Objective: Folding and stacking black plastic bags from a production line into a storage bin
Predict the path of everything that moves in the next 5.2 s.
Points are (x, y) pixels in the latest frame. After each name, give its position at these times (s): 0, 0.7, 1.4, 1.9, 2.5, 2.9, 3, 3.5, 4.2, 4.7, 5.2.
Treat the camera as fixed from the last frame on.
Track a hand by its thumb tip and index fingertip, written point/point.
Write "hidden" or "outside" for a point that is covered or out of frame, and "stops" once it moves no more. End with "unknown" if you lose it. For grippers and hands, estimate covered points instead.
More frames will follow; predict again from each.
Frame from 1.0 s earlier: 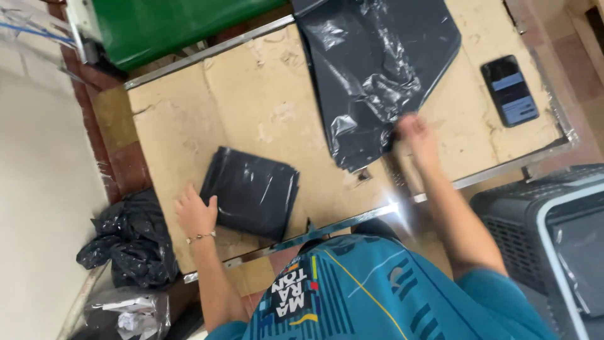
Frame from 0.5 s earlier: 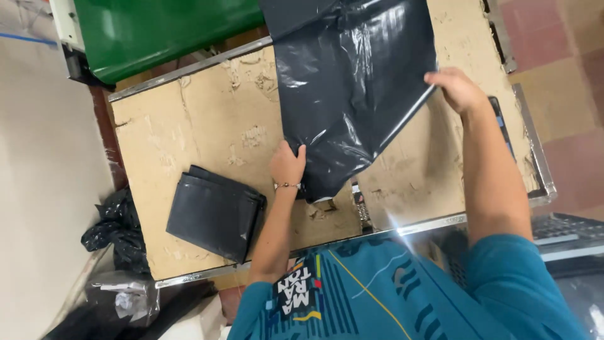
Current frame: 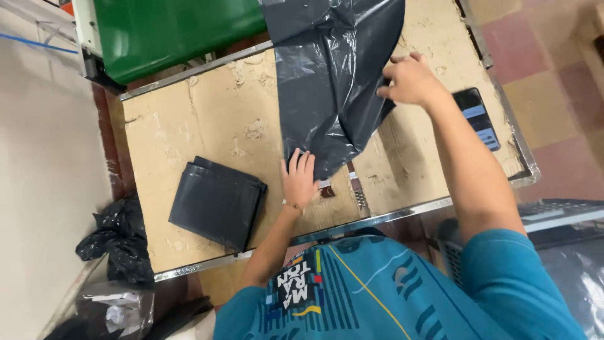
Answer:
black plastic bag: (332, 76) (338, 204) (334, 111) (329, 103) (335, 147) (333, 140) (335, 139) (377, 151) (392, 163) (255, 189) (211, 201)
left hand: (320, 180)/(313, 157) (294, 317)/(317, 295) (272, 105)/(261, 105) (322, 107)/(316, 100) (278, 132)/(275, 128) (318, 191)/(311, 186) (322, 191)/(319, 192) (337, 117)/(342, 136) (359, 151)/(356, 144) (209, 209)/(201, 205) (189, 187)/(185, 187)
right hand: (380, 93)/(393, 89) (510, 234)/(495, 221) (381, 63)/(386, 59) (355, 44)/(350, 24) (400, 146)/(394, 147) (352, 175)/(342, 162) (335, 195)/(325, 170) (394, 193)/(388, 196) (394, 196)/(399, 192) (317, 200)/(320, 190) (249, 208)/(254, 193)

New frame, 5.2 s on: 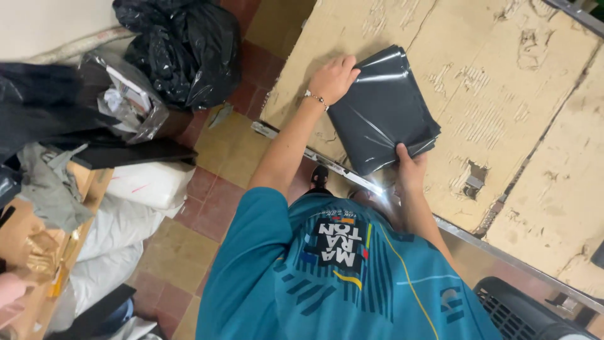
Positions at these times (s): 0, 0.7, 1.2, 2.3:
stack of folded black bags: (372, 107) (378, 115) (527, 296) outside
left hand: (357, 70)/(350, 65) (376, 84)/(372, 67) outside outside
right hand: (400, 144)/(412, 134) (365, 152)/(384, 124) outside outside

